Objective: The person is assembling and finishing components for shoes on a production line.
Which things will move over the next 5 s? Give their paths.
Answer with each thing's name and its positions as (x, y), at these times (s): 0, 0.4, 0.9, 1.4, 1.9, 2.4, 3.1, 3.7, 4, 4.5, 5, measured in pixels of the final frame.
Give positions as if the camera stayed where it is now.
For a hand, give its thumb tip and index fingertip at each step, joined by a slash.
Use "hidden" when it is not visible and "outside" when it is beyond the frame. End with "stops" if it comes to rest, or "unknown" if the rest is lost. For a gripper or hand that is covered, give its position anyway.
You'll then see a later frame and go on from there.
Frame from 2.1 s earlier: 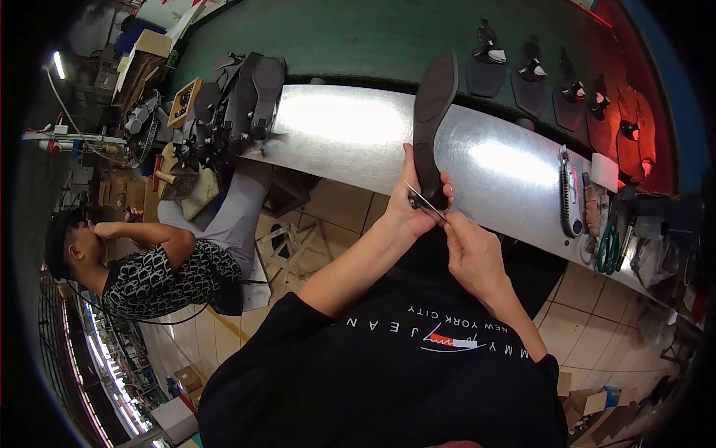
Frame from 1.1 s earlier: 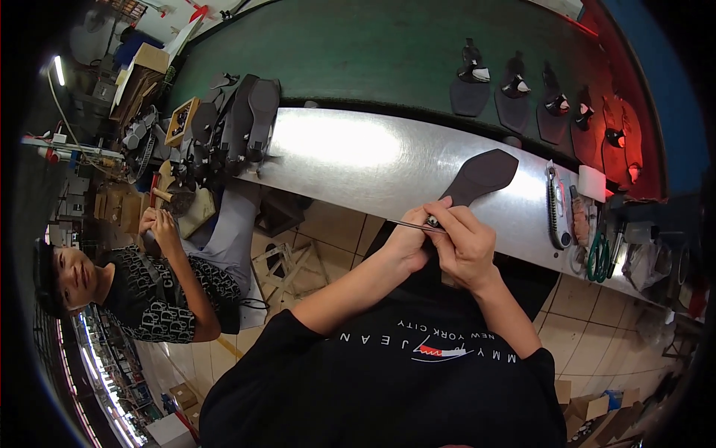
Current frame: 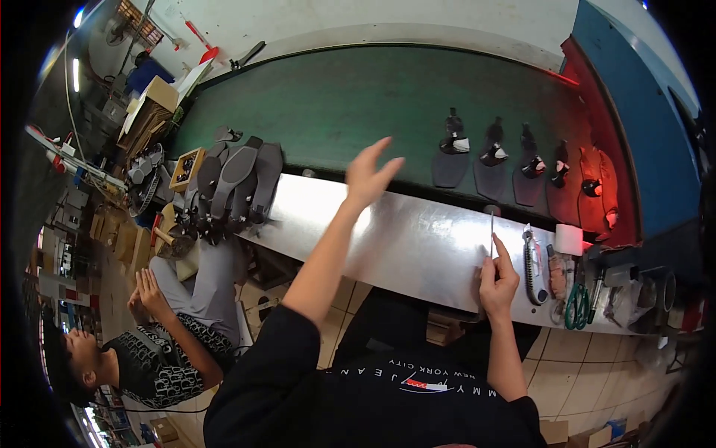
wooden-handled awl: (493, 258) (507, 247) (502, 246) (496, 259) (505, 267) (514, 275) stops
black shoe sole: (451, 160) (451, 160) (450, 166) (450, 273) (474, 336) (451, 325) (441, 332) (442, 333) (443, 334) (447, 334) (454, 334)
black heel with white patch: (455, 144) (455, 144) (453, 168) (439, 256) (203, 177) (409, 317) (417, 320) (418, 322) (419, 321) (425, 323) (433, 322)
left hand: (394, 161)/(380, 140) (467, 150)/(460, 147) (466, 168)/(459, 151) (441, 235)/(446, 224) (217, 162)/(218, 163) (406, 309)/(414, 289) (411, 324)/(421, 303) (413, 326)/(423, 305) (414, 324)/(424, 305) (413, 329)/(427, 309) (410, 328)/(429, 311)
right hand: (488, 262)/(491, 242) (497, 262)/(506, 241) (501, 260)/(499, 247) (496, 267)/(491, 239) (496, 287)/(503, 276) (451, 340)/(465, 308) (449, 350)/(451, 321) (449, 351)/(450, 322) (451, 350)/(450, 321) (448, 346)/(448, 319) (448, 344)/(451, 319)

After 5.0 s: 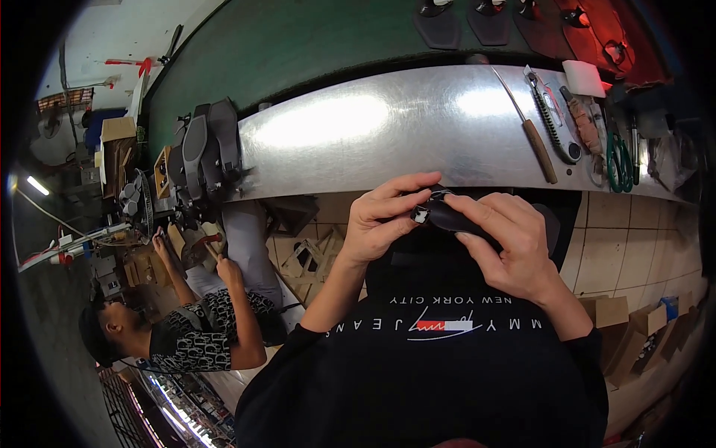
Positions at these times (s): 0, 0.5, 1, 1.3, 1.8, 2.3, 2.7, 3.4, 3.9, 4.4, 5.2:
wooden-handled awl: (529, 125) (529, 125) (529, 125) (529, 125) (529, 125) (529, 125) (529, 125) (529, 125) (529, 125) (519, 104) (433, 201)
black shoe sole: (464, 220) (465, 215) (463, 205) (470, 205) (470, 210) (468, 209) (474, 220) (474, 228) (472, 228) (356, 131) (426, 134)
black heel with white patch: (428, 209) (434, 202) (435, 194) (432, 194) (439, 191) (427, 195) (428, 219) (430, 228) (421, 231) (344, 193) (396, 206)
left hand: (417, 224)/(429, 195) (419, 217)/(435, 187) (421, 204)/(434, 169) (425, 207)/(433, 170) (428, 201)/(437, 167) (420, 187)/(438, 161) (421, 196)/(443, 191) (437, 219)/(445, 211) (432, 214)/(436, 214) (331, 173)/(345, 164) (383, 166)/(404, 173)
right hand: (468, 233)/(459, 199) (472, 229)/(460, 189) (464, 216)/(458, 205) (464, 222)/(453, 205) (457, 224)/(458, 209) (459, 233)/(457, 219) (460, 222)/(471, 215) (458, 225)/(470, 222) (451, 227)/(459, 222) (519, 115)/(517, 94) (431, 202)/(419, 181)

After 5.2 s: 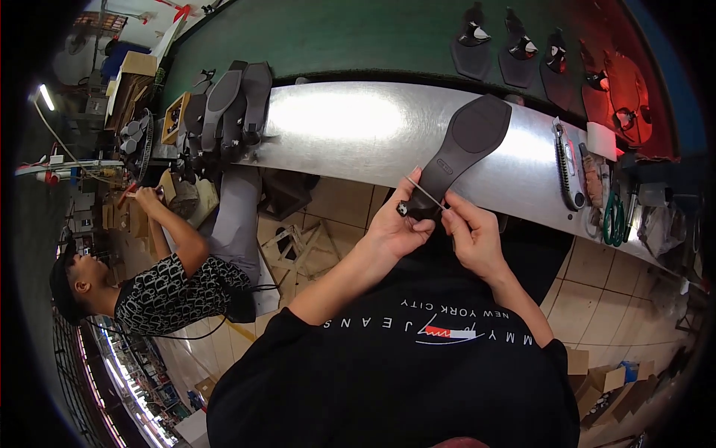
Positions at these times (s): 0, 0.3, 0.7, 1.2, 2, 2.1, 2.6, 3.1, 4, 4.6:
wooden-handled awl: (450, 212) (460, 207) (444, 218) (439, 214) (449, 203) (446, 211) (467, 213) (465, 198) (531, 137) (544, 168)
black shoe sole: (459, 151) (466, 159) (487, 172) (495, 178) (417, 118) (424, 115) (445, 129) (451, 137) (222, 104) (222, 104)
black heel with white patch: (414, 208) (411, 204) (413, 198) (402, 196) (415, 203) (418, 201) (438, 186) (454, 193) hidden hidden
black shoe sole: (471, 52) (471, 52) (471, 52) (471, 52) (471, 52) (471, 52) (471, 52) (471, 52) (471, 52) (451, 57)
black heel with white patch: (474, 35) (474, 35) (474, 35) (474, 35) (474, 35) (474, 35) (474, 35) (474, 35) (474, 35) (460, 41)
left hand: (413, 168)/(429, 180) (409, 160)/(428, 177) (382, 151)/(415, 178) (342, 154)/(415, 178) (387, 138)/(421, 156) (391, 134)/(423, 154) (414, 136)/(438, 145) (443, 174)/(454, 172) (338, 87)/(340, 81) (469, 48)/(459, 31)
right hand: (447, 213)/(441, 191) (460, 206)/(445, 190) (445, 214)/(434, 196) (442, 217)/(438, 212) (448, 209)/(452, 212) (448, 210)/(450, 216) (450, 210)/(453, 186) (447, 203)/(445, 179) (538, 149)/(537, 135) (499, 182)/(499, 165)

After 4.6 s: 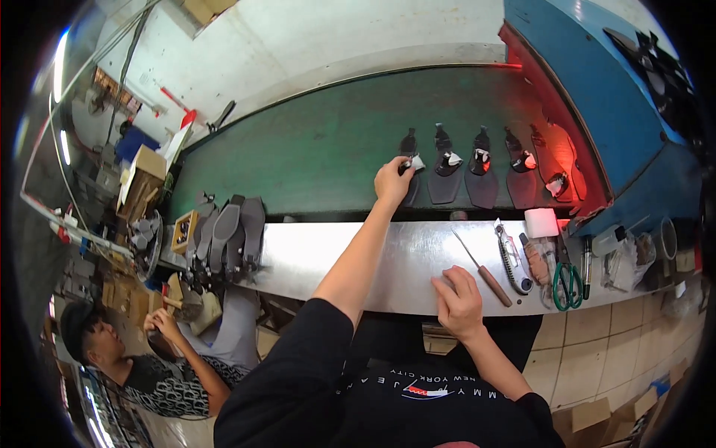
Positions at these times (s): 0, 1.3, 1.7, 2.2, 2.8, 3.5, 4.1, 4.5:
black shoe sole: (408, 179) (425, 311) (453, 310) (387, 323) (366, 335) (371, 331) (378, 333) (385, 332)
black heel with white patch: (412, 164) (353, 320) (374, 348) (342, 323) (335, 326) (345, 321) (358, 324) (365, 324)
left hand: (417, 172)/(407, 157) (377, 304)/(386, 293) (399, 316)/(408, 316) (362, 314)/(366, 295) (364, 329)/(360, 308) (368, 331)/(365, 309) (369, 335)/(372, 317) (368, 341)/(372, 319)
right hand: (446, 289)/(441, 276) (440, 294)/(448, 284) (470, 263)/(448, 273) (414, 336)/(416, 303) (405, 344)/(395, 318) (407, 344)/(396, 317) (403, 345)/(394, 320) (400, 347)/(396, 324)

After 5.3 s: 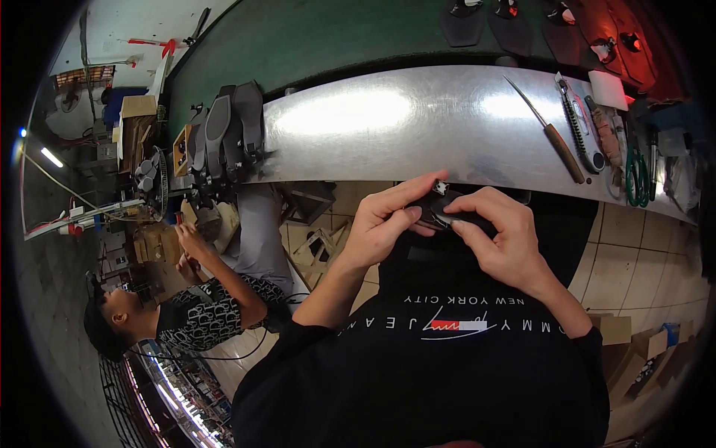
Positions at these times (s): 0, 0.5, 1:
left hand: (414, 211)/(434, 179) (428, 214)/(439, 186) (430, 206)/(441, 182)
right hand: (463, 223)/(459, 201) (460, 240)/(453, 224) (456, 234)/(455, 221)

